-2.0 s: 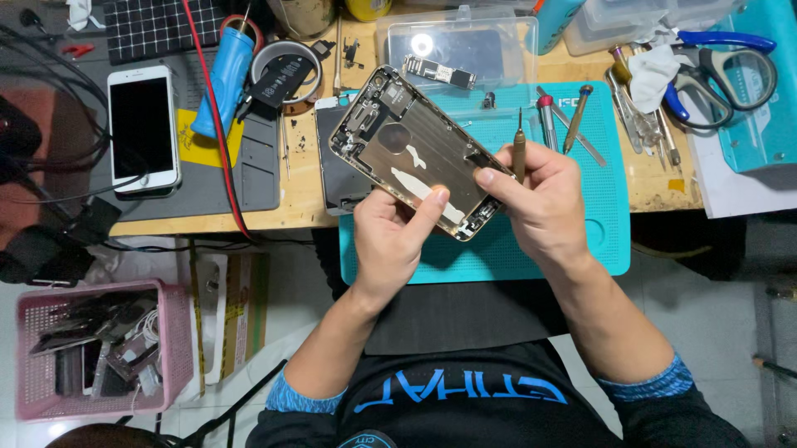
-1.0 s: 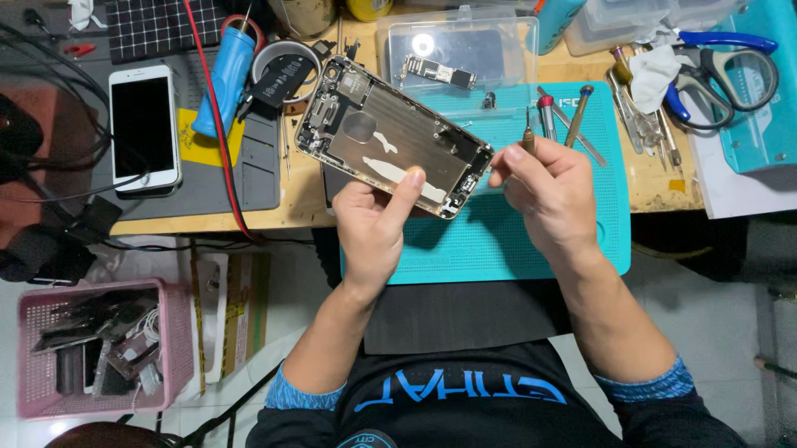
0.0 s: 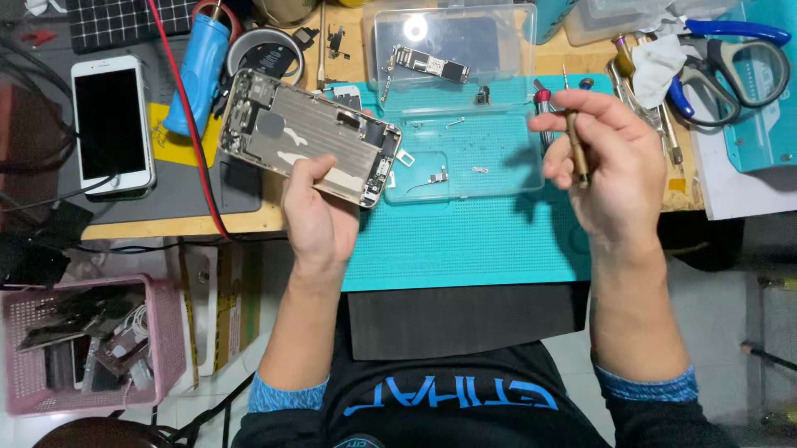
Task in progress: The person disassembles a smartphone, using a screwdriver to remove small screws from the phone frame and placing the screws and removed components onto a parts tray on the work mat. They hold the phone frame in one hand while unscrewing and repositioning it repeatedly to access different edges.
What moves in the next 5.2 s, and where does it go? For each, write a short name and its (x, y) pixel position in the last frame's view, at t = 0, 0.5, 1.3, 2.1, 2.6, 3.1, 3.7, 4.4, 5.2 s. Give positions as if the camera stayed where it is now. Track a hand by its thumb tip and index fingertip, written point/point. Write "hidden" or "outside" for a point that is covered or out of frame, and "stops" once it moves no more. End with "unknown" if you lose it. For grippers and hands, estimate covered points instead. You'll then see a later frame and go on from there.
gold smartphone rear housing frame: (309, 137) (341, 64) (399, 59) (401, 56) (396, 58) (391, 59) (385, 59) (411, 56) (382, 57)
brass precision screwdriver: (577, 139) (612, 84) (571, 86) (505, 138) (481, 154) (500, 139) (513, 104) (559, 84) (511, 87)
left hand: (325, 154)/(329, 121) (396, 122)/(413, 111) (397, 102)/(393, 57) (394, 107)/(367, 29) unknown
right hand: (587, 110)/(558, 96) (594, 75)/(571, 74) (553, 95)/(562, 78) (495, 152)/(497, 135) (486, 169)/(493, 157) (497, 153)/(499, 144) (495, 108)/(507, 117) (550, 88)/(561, 71) (493, 108)/(527, 38)

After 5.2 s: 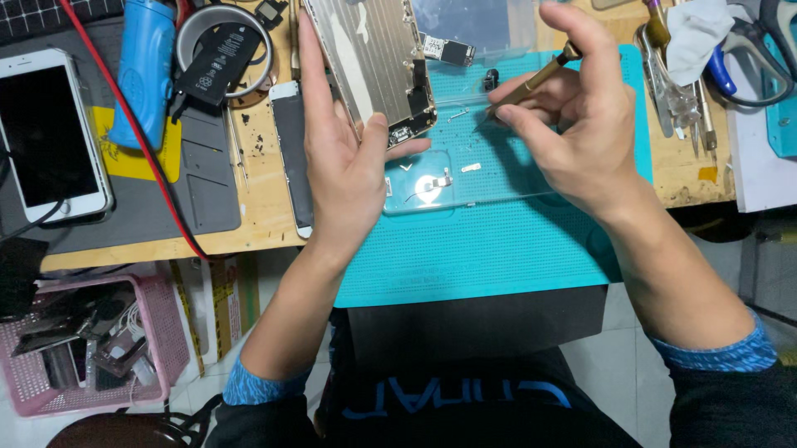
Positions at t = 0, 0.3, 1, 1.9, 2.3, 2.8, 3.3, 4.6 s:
gold smartphone rear housing frame: (369, 52) (369, 50) (414, 82) (413, 94) (412, 93) (412, 94) (413, 93) (354, 104)
brass precision screwdriver: (530, 83) (523, 85) (593, 107) (564, 143) (567, 145) (564, 147) (568, 154) (565, 175)
left hand: (378, 113)/(300, 27) (379, 111)/(393, 56) (453, 175)/(448, 142) (454, 190)/(451, 177) (452, 190)/(450, 174) (452, 192)/(449, 178) (455, 192)/(450, 179) (411, 158)/(405, 85)
right hand: (507, 106)/(555, 22) (498, 112)/(537, 27) (553, 132)/outside (533, 162)/(642, 56) (532, 164)/(647, 55) (531, 166)/(645, 63) (528, 176)/(650, 74) (522, 180)/(656, 123)

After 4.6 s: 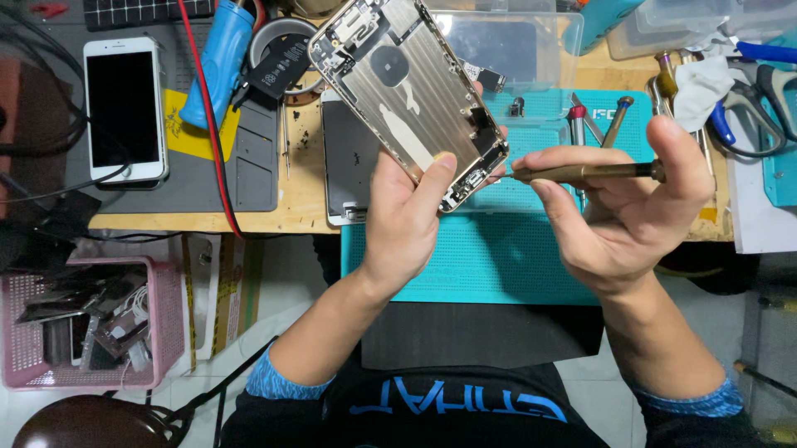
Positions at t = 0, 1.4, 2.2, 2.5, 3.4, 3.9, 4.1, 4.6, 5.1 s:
gold smartphone rear housing frame: (408, 100) (409, 106) (398, 93) (400, 89) (403, 85) (402, 93) (411, 102) (411, 106) (441, 125)
brass precision screwdriver: (582, 172) (562, 178) (557, 146) (560, 140) (555, 136) (593, 138) (566, 146) (580, 143) (565, 150)
left hand: (450, 150)/(453, 90) (454, 160)/(454, 108) (447, 143)/(433, 85) (449, 138)/(436, 83) (454, 138)/(437, 86) (414, 147)/(370, 68) (406, 157)/(376, 73) (443, 170)/(446, 143) (477, 210)/(471, 182)
right hand: (543, 181)/(659, 124) (533, 179)/(607, 134) (536, 152)/(586, 91) (535, 144)/(589, 83) (531, 143)/(597, 87) (571, 143)/(580, 130) (541, 152)/(554, 144) (560, 150)/(578, 135) (554, 154)/(564, 148)

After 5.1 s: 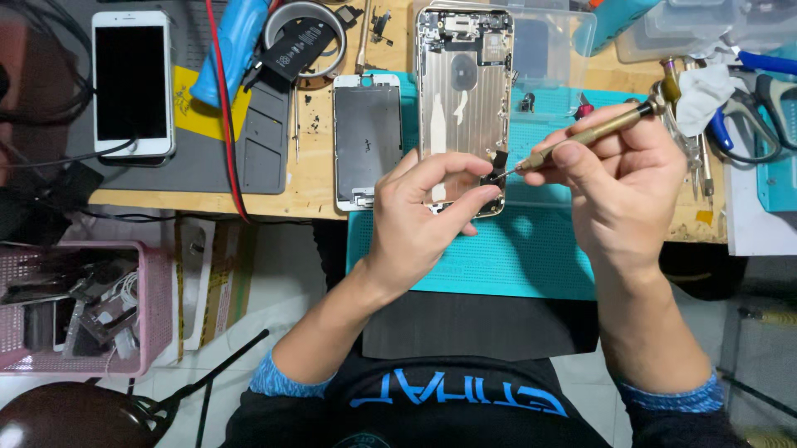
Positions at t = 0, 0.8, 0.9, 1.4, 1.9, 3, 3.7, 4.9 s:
gold smartphone rear housing frame: (462, 109) (454, 138) (455, 136) (460, 125) (462, 126) (442, 98) (441, 94) (433, 94)
brass precision screwdriver: (583, 139) (591, 172) (592, 175) (587, 182) (583, 182) (596, 177) (573, 176) (553, 199)
left hand: (493, 195)/(488, 168) (481, 209)/(482, 196) (482, 207)/(480, 195) (488, 200)/(485, 188) (489, 199)/(486, 189) (449, 147)/(447, 102) (461, 154)/(460, 102) (455, 152)/(452, 100)
right hand: (572, 143)/(581, 138) (568, 183)/(601, 147) (568, 184)/(629, 136) (553, 191)/(670, 141) (551, 190)/(655, 139) (565, 189)/(676, 132) (543, 192)/(634, 124) (518, 207)/(606, 164)

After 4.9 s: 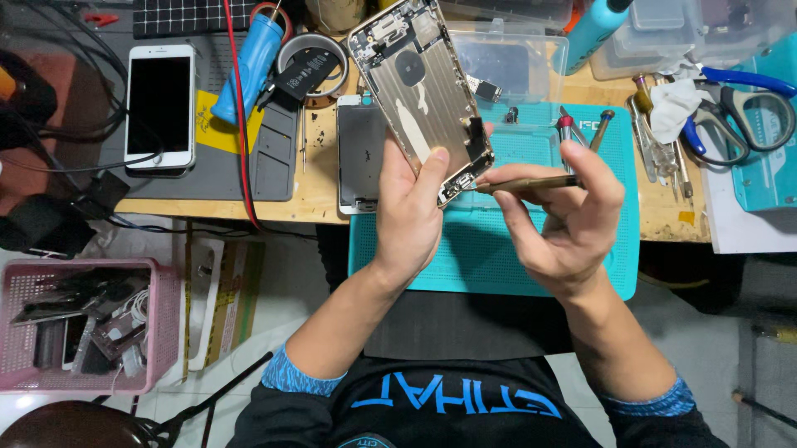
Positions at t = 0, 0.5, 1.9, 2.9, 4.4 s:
gold smartphone rear housing frame: (421, 100) (388, 111) (385, 108) (382, 109) (405, 109)
brass precision screwdriver: (527, 183) (506, 180) (506, 144) (502, 147) (593, 132)
left hand: (442, 149)/(438, 105) (423, 149)/(431, 98) (424, 134)/(427, 87) (418, 133)/(425, 89) (439, 148)/(461, 88)
right hand: (499, 195)/(565, 146) (478, 185)/(536, 144) (507, 167)/(542, 90) (489, 162)/(524, 93) (571, 145)/(588, 124)

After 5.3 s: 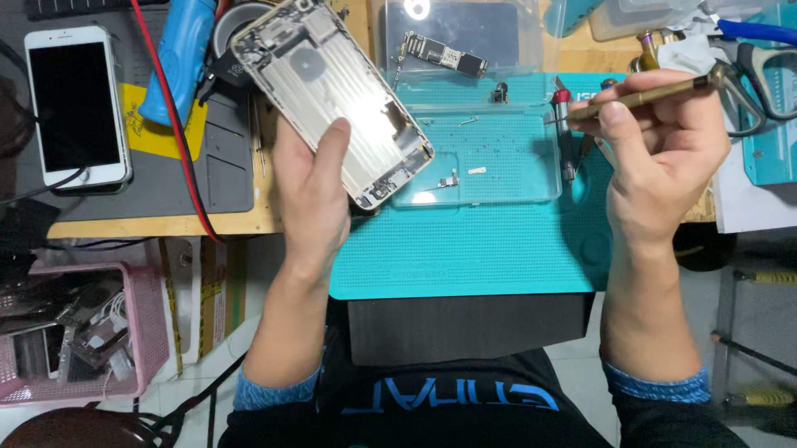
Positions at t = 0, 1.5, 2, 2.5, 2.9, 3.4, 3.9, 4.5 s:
gold smartphone rear housing frame: (333, 102) (357, 113) (386, 121) (375, 118) (372, 123) (263, 107) (254, 104) (238, 97)
brass precision screwdriver: (638, 98) (602, 93) (586, 98) (582, 99) (609, 102) (559, 102) (575, 94) (640, 41)
left hand: (342, 123)/(332, 83) (371, 134)/(409, 114) (415, 142)/(439, 123) (408, 145)/(417, 115) (404, 150)/(416, 130) (313, 129)/(296, 84) (302, 128)/(293, 88) (278, 113)/(272, 77)
right hand: (612, 102)/(631, 86) (568, 112)/(600, 85) (562, 113)/(627, 46) (560, 117)/(618, 51) (587, 123)/(676, 47) (545, 115)/(548, 101) (566, 103)/(565, 92) (634, 48)/(616, 57)

